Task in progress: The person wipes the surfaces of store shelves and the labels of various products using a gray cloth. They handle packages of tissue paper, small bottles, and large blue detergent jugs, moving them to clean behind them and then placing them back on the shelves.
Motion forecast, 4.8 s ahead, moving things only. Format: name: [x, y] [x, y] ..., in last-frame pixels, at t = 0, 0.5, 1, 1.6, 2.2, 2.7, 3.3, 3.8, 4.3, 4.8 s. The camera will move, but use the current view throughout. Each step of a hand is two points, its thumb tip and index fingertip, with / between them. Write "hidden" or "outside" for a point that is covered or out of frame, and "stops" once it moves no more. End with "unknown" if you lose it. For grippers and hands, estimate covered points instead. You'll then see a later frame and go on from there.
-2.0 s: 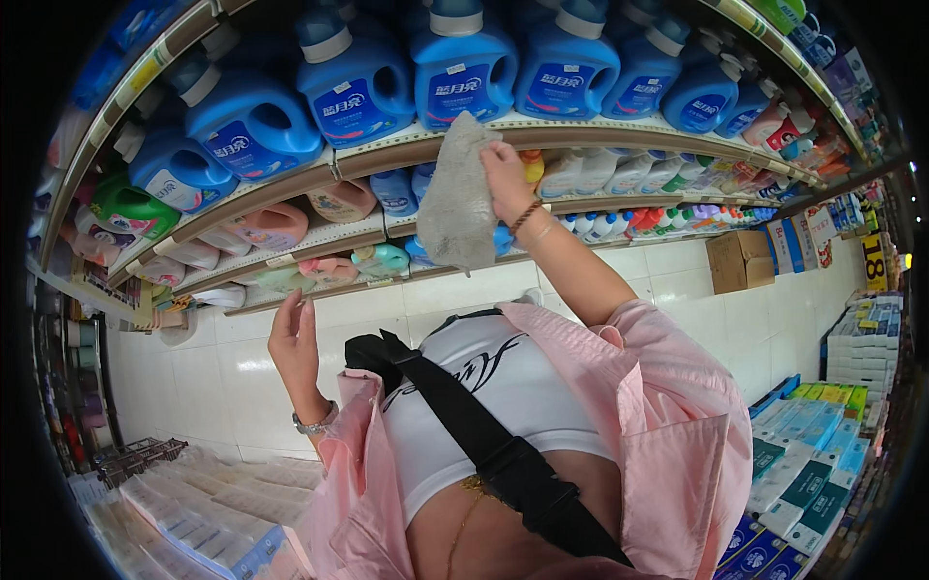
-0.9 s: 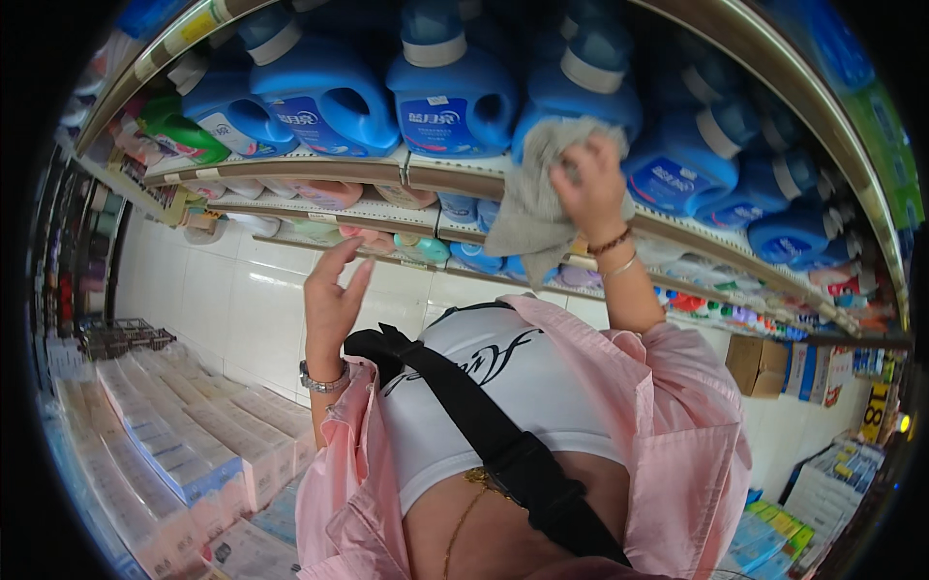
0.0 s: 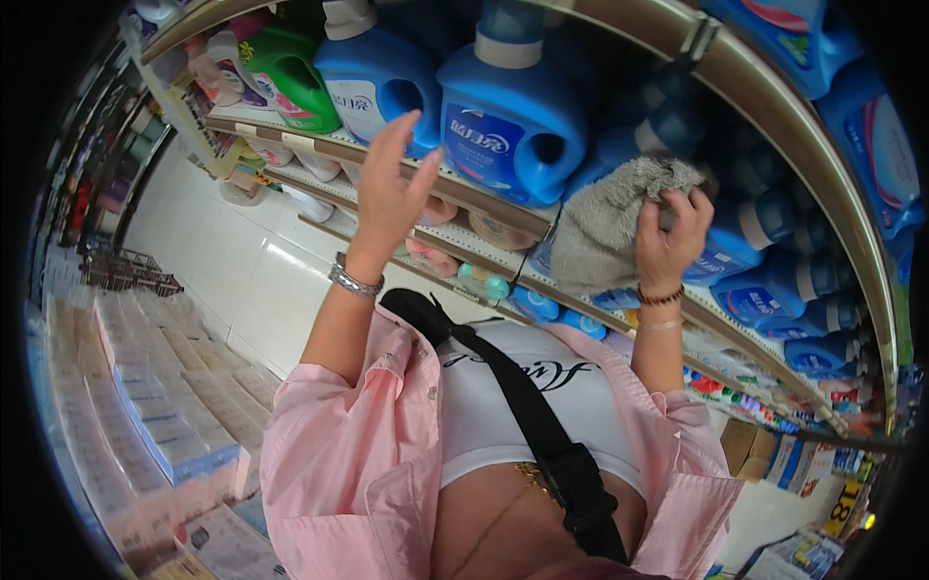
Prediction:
gray cloth: [617, 220] [582, 228] [474, 177] [385, 148] [382, 121] [359, 162] [340, 102] [304, 119] [314, 90] [321, 127]
left hand: [436, 154]/[417, 115] [348, 36]/[332, 18] [397, 12]/outside [400, 18]/[399, 5] [386, 28]/[388, 15] [350, 118]/[354, 89] [337, 59]/[329, 44] [284, 73]/[264, 67] [324, 78]/[315, 59] [288, 96]/[277, 99]
right hand: [648, 201]/[659, 191] [582, 231]/[598, 206] [467, 199]/[450, 172] [372, 148]/[351, 137] [404, 68]/[417, 43] [359, 150]/[357, 104] [527, 103]/[567, 70] [536, 108]/[585, 72] [534, 108]/[585, 75] [524, 108]/[582, 75]

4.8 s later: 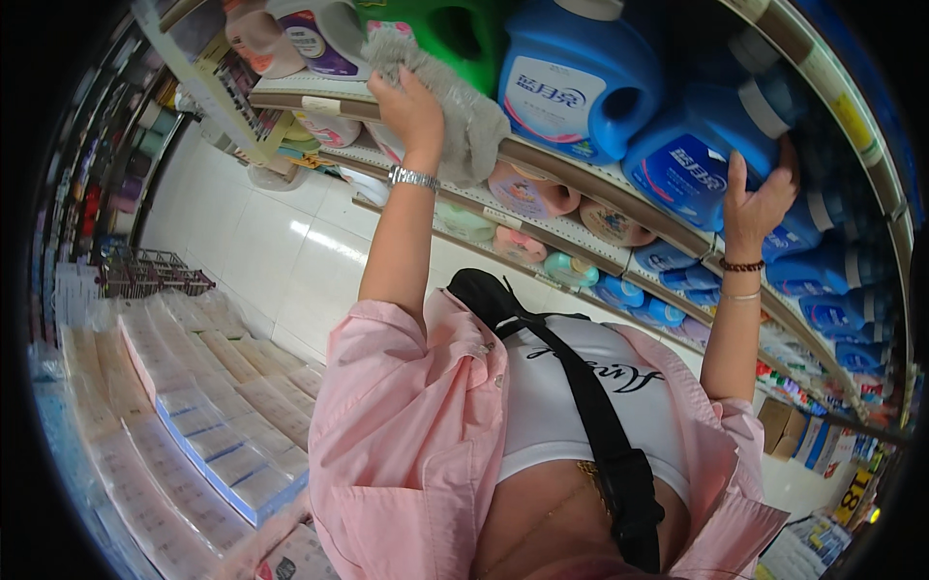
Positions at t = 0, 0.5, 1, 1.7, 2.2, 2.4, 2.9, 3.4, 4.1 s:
gray cloth: [450, 109] [537, 191] [703, 301] [763, 325] [675, 299] [659, 266] [558, 217] [378, 152] [311, 71]
left hand: [406, 66]/[380, 69] [529, 158]/[508, 140] [688, 300]/[694, 268] [597, 284]/[588, 272] [532, 295]/[531, 281] [412, 305]/[416, 292] [285, 331]/[292, 323] [251, 254]/[257, 251] [260, 80]/[260, 69]
right hand: [730, 149]/[779, 135] [722, 191]/[759, 173] [703, 309]/[734, 284] [763, 322]/[789, 325] [687, 296]/[715, 267] [667, 265]/[700, 235] [562, 200]/[593, 169] [385, 164]/[382, 119] [327, 69]/[328, 23]

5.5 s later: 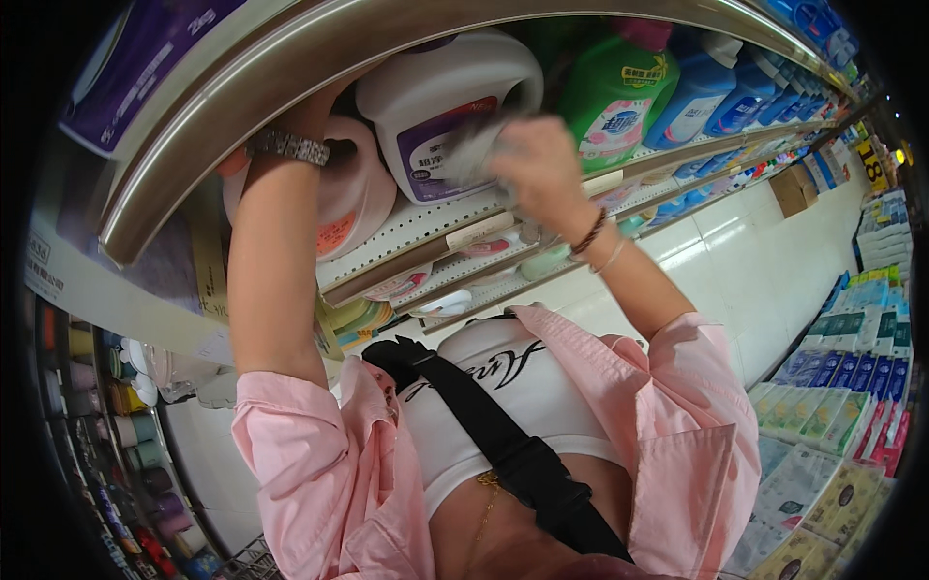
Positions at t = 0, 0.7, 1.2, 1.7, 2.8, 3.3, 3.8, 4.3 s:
gray cloth: [486, 157] [487, 97] [499, 76] [623, 97] [624, 160] [503, 143] [402, 165] [325, 210]
white detergent jug with purple label: [443, 116] [427, 129] [418, 125] [441, 121] [438, 127] [433, 142] [392, 152] [392, 152]
pale pink detergent jug with orange cap: [341, 196] [341, 196] [341, 196] [341, 196] [341, 196] [341, 196] [309, 197] [306, 214]
left hand: [386, 30]/[382, 5] [332, 43]/[344, 16] [351, 39]/[351, 10] [344, 44]/[338, 18] [316, 64]/[335, 42] [441, 60]/[391, 72] [249, 163]/[203, 156] [217, 163]/[217, 141]
right hand: [507, 163]/[495, 159] outside [492, 126]/[498, 86] [627, 98]/[619, 76] [634, 154]/[651, 125] [525, 16]/[530, 11] [413, 129]/[378, 88] [248, 151]/[212, 133]

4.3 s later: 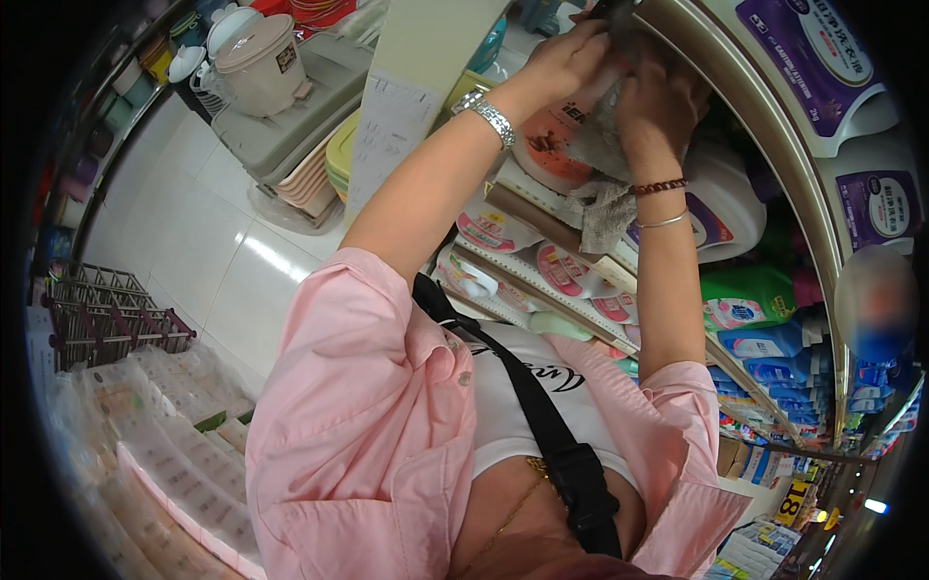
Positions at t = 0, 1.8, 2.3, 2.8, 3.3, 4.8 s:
gray cloth: [610, 159] [616, 181] [583, 176] [527, 152] [490, 139] [679, 319]
pale pink detergent jug with orange cap: [566, 133] [586, 136] [594, 108] [587, 128] stops
left hand: [604, 42]/[605, 29] [671, 57]/[665, 32] [601, 212]/[583, 140] [619, 32]/[615, 33] [530, 52]/[530, 60] [673, 346]/[684, 325]
right hand: [629, 72]/[640, 36] [655, 106]/[669, 85] [601, 170]/[599, 146] [649, 98]/[660, 87] [648, 95]/[657, 87] [650, 336]/[682, 310]

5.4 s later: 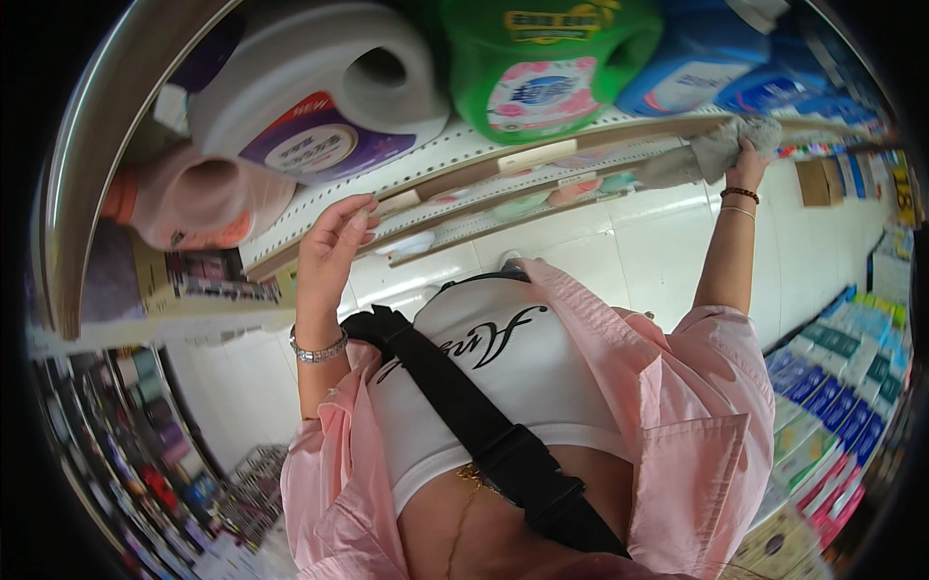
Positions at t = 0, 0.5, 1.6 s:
gray cloth: [711, 152] [581, 172] [392, 255]
left hand: [360, 217]/[367, 198] [295, 258]/[303, 239] [252, 390]/[256, 379]
right hand: [740, 137]/[760, 136] [582, 163]/[627, 146] [412, 247]/[401, 225]

